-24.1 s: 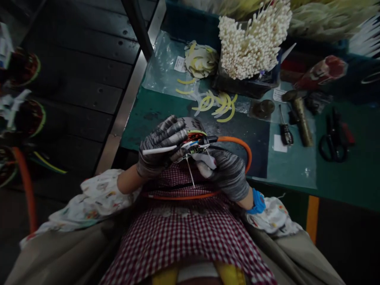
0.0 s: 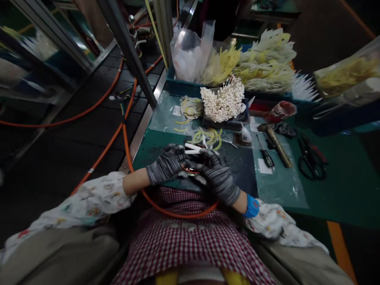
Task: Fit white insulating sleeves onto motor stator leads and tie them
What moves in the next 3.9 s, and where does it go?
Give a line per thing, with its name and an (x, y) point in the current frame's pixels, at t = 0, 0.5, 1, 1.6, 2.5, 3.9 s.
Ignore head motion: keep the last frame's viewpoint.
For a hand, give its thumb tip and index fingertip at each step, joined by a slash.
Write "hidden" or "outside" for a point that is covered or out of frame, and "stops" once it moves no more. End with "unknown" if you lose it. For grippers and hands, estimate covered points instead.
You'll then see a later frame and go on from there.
motor stator with orange cable: (192, 162) (193, 164) (193, 163) (195, 164) (211, 170) (193, 163)
left hand: (188, 173)/(190, 165) (185, 178)/(185, 178) (206, 148)/(204, 134) (207, 155)/(211, 150) (213, 179)/(220, 164) (190, 178)/(203, 156)
right hand: (194, 175)/(194, 165) (199, 164)/(195, 157) unknown

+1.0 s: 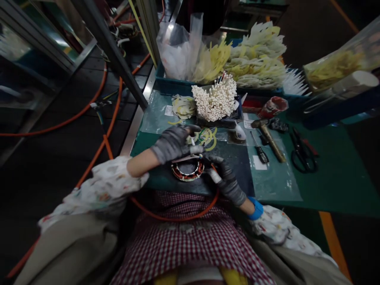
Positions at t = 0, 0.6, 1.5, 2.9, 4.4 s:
motor stator with orange cable: (188, 165) (190, 166) (206, 171) (187, 166) (187, 164)
left hand: (200, 149)/(197, 135) (202, 156)/(205, 151) (209, 181)/(215, 165) (184, 184)/(197, 159) unknown

